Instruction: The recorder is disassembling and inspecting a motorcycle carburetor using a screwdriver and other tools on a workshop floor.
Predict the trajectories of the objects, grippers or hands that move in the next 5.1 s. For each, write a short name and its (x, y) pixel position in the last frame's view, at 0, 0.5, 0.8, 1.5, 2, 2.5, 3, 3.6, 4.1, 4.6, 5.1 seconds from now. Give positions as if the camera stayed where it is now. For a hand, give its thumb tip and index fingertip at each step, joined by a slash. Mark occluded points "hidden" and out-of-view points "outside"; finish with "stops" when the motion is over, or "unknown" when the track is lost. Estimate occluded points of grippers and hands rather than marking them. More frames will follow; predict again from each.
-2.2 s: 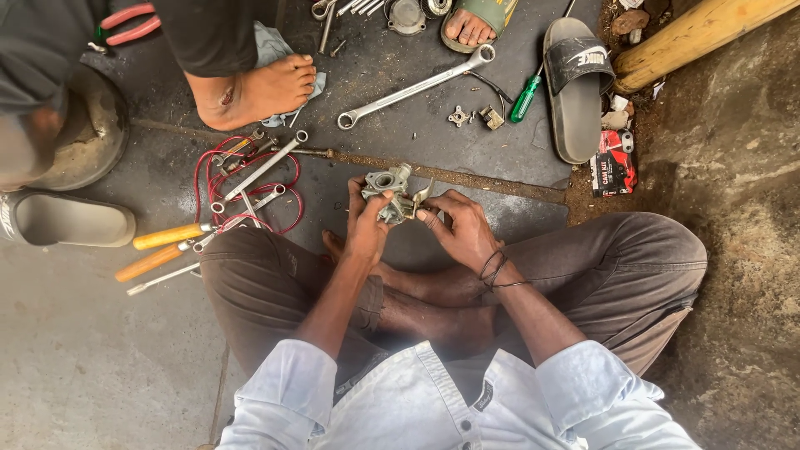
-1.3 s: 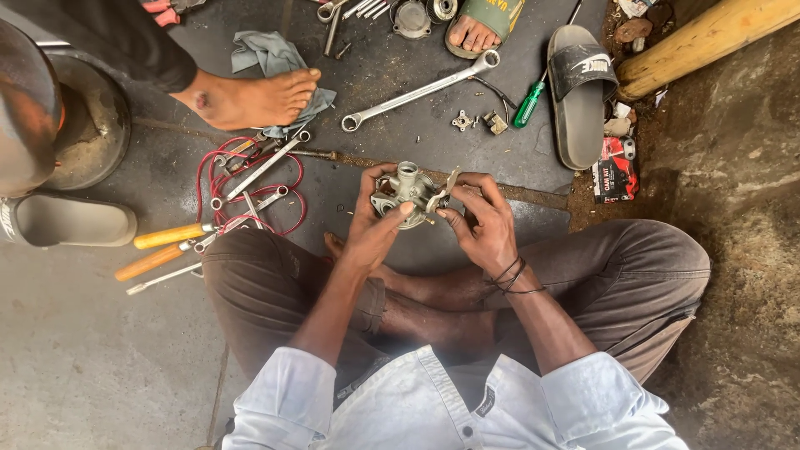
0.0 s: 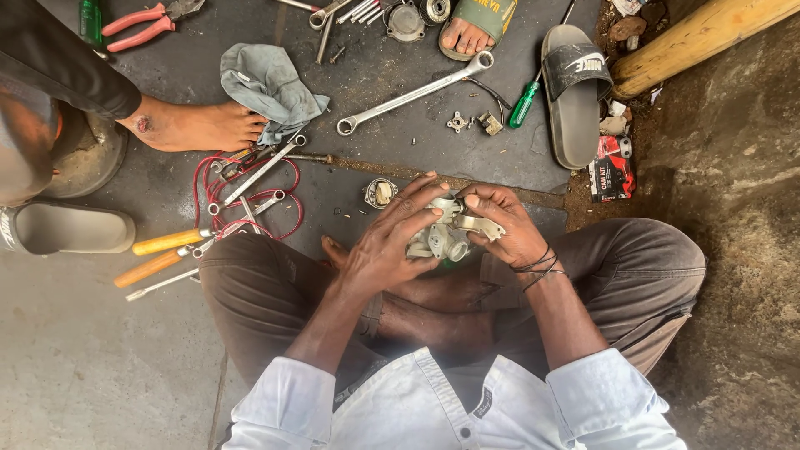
metal carburetor body: (445, 231) (430, 215) (421, 218) (422, 219) (419, 216) (414, 216) (413, 216) (410, 215) stops
left hand: (443, 256)/(441, 213) (445, 264)/(420, 171) (436, 235)/(428, 191) (428, 236)/(424, 192) (425, 232)/(419, 190) (421, 229)/(417, 189) (419, 230)/(416, 190) (417, 230)/(414, 190) stops
right hand: (470, 198)/(458, 207) (463, 206)/(459, 199) (449, 224)/(447, 202) (444, 219)/(438, 197) (439, 214)/(437, 196) (438, 222)/(434, 199) (436, 223)/(433, 199) (434, 222)/(429, 198) (435, 224)/(433, 202) (433, 225)/(432, 206) (438, 221)/(434, 189)

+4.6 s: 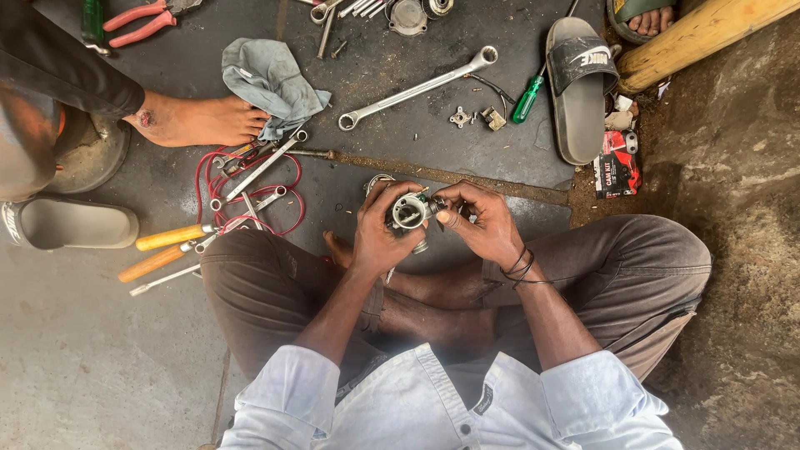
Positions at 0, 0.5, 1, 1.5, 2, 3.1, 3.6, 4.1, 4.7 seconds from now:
metal carburetor body: (410, 210) (409, 211) (404, 216) (374, 212) (364, 193) (359, 189) (345, 189) (344, 185) (401, 220)
green-handled screwdriver: (390, 273) (390, 273) (390, 273) (414, 259) (438, 246) (445, 230) (428, 238) (429, 243) (475, 235)
left hand: (421, 223)/(418, 188) (418, 220)/(413, 186) (415, 224)/(406, 186) (379, 220)/(362, 184) (347, 183)/(365, 180) (331, 179)/(374, 175) (300, 180)/(366, 170) (300, 177)/(360, 166) (411, 245)/(414, 157)
right hand: (436, 218)/(435, 199) (441, 214)/(437, 182) (428, 258)/(412, 246) (429, 237)/(429, 222) (442, 261)/(440, 220) (448, 252)/(442, 216) (437, 260)/(428, 224) (441, 264)/(429, 227) (464, 244)/(463, 235)

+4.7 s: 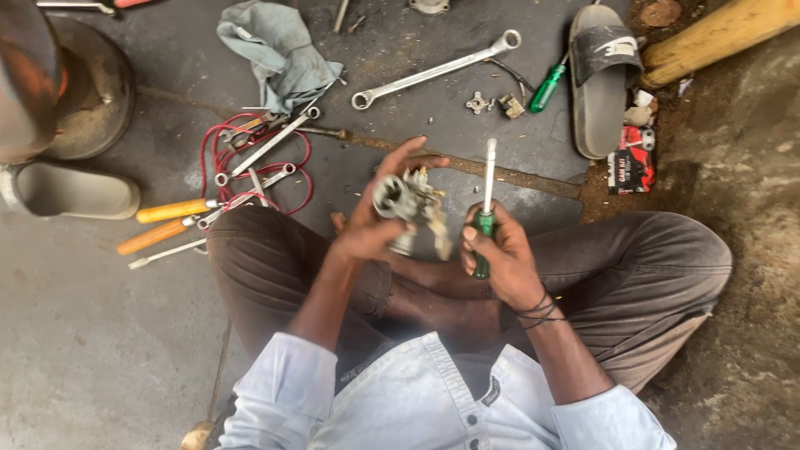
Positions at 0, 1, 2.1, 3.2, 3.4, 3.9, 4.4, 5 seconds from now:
metal carburetor body: (405, 204) (406, 196) (373, 179) (452, 206) (444, 208) (428, 193) (444, 205) (444, 210)
green-handled screwdriver: (484, 221) (500, 205) (453, 222) (492, 222) (480, 227) (499, 216) (502, 216) (518, 217)
left hand: (415, 230)/(422, 138) (408, 181)/(417, 191) (377, 167)/(370, 167) (435, 227)/(463, 181) (427, 216)/(451, 174) (418, 198)/(428, 167) (425, 222)/(439, 185) (435, 225)/(433, 192)
right hand: (468, 232)/(467, 223) (486, 206)/(477, 199) (465, 233)/(472, 216) (458, 227)/(474, 188) (440, 233)/(454, 196) (472, 209)/(473, 202) (477, 209)/(477, 202) (532, 188)/(525, 192)

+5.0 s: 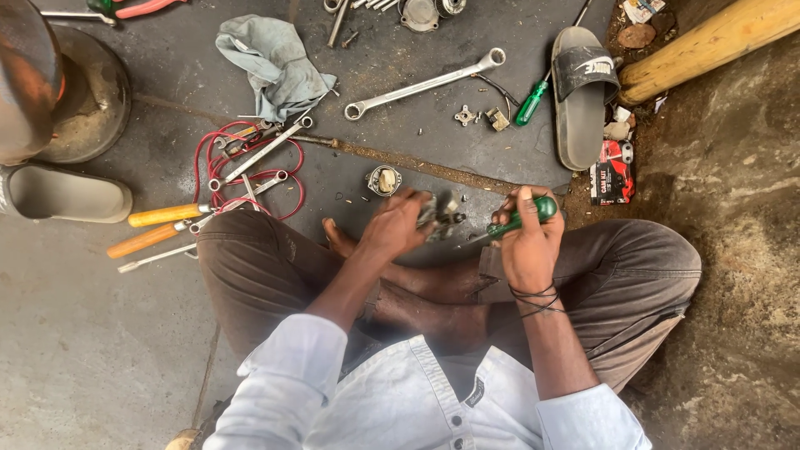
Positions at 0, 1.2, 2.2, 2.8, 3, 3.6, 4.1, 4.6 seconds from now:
green-handled screwdriver: (510, 222) (510, 221) (385, 229) (414, 249) (480, 226) (458, 242) (452, 260) (453, 246)
left hand: (429, 230)/(427, 198) (481, 234)/(475, 233) (372, 193)/(381, 204) (336, 176)/(336, 162) (405, 197)/(415, 185) (427, 235)/(443, 227) (434, 255)/(458, 225) (353, 158)/(355, 143)
right hand: (523, 194)/(517, 198) (556, 184)/(547, 197) (391, 233)/(381, 239) (415, 248)/(407, 233) (472, 232)/(468, 207) (462, 247)/(453, 228) (456, 262)/(446, 249) (462, 251)/(445, 239)

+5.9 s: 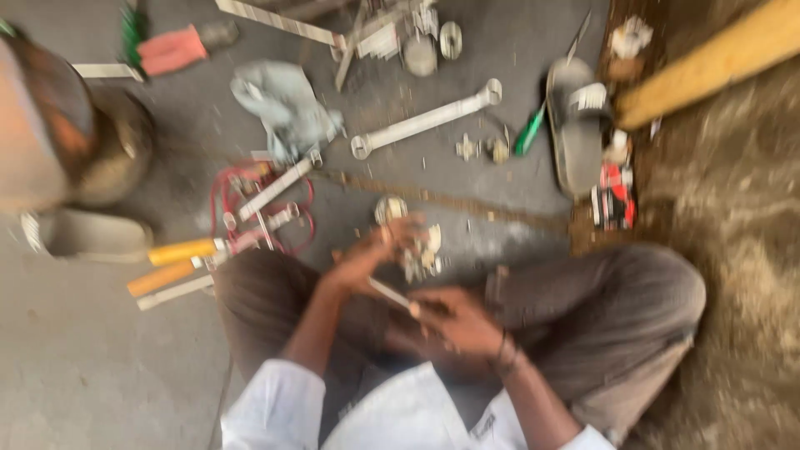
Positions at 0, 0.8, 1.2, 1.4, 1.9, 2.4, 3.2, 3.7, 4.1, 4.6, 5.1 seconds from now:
metal carburetor body: (421, 254) (431, 264) (421, 254) (417, 261) (408, 248) (413, 259) (381, 247) (380, 248) (381, 247) (385, 250) (415, 261)
green-handled screwdriver: (412, 306) (450, 254) (457, 258) (458, 256) (481, 245) (500, 264) (457, 278) (456, 277) (458, 274) (459, 270) (482, 279)
left hand: (385, 231)/(418, 215) (431, 285)/(423, 237) (430, 264)/(408, 235) (428, 250)/(418, 247) (415, 231)/(413, 230) (418, 247)/(408, 232) (393, 231)/(386, 229) (391, 230)/(383, 229) (392, 231)/(384, 229) (397, 234)/(387, 231) (427, 248)/(418, 248)
right hand: (413, 312)/(404, 301) (447, 275)/(449, 243) (454, 273)/(463, 243) (461, 275)/(464, 248) (492, 260)/(503, 235) (522, 260)/(538, 245) (456, 287)/(467, 275) (456, 286)/(465, 274) (448, 284)/(463, 267) (453, 278)/(468, 260) (445, 281)/(449, 259)

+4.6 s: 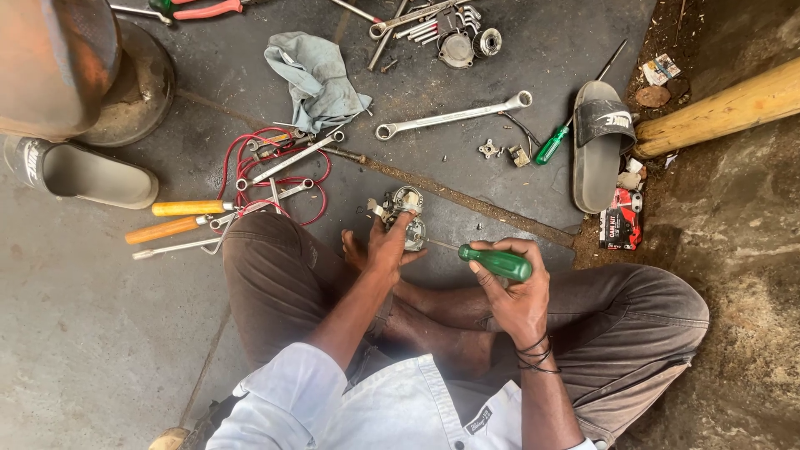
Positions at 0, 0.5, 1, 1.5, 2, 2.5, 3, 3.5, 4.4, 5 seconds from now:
metal carburetor body: (402, 226) (433, 242) (435, 242) (433, 241) (437, 240) (434, 241) (434, 243) (432, 239) (404, 241) (407, 236)
green-handled screwdriver: (481, 257) (498, 270) (511, 258) (507, 259) (482, 269) (513, 260) (503, 264) (479, 255) (456, 248) (438, 248)
left hand: (411, 213)/(397, 209) (440, 232)/(427, 231) (442, 228)/(433, 226) (438, 225)/(431, 226) (443, 228)/(425, 226) (439, 226)/(428, 224) (439, 230)/(428, 228) (434, 226)/(437, 227) (407, 224)/(408, 230) (411, 223)/(409, 231)
right hand: (473, 264)/(492, 249) (459, 267)/(468, 246) (478, 259)/(493, 246) (473, 260)/(488, 246) (455, 268)/(469, 254) (476, 256)/(492, 238) (466, 262)/(478, 251) (463, 254)/(477, 254) (448, 261)/(443, 247) (443, 264)/(440, 256)

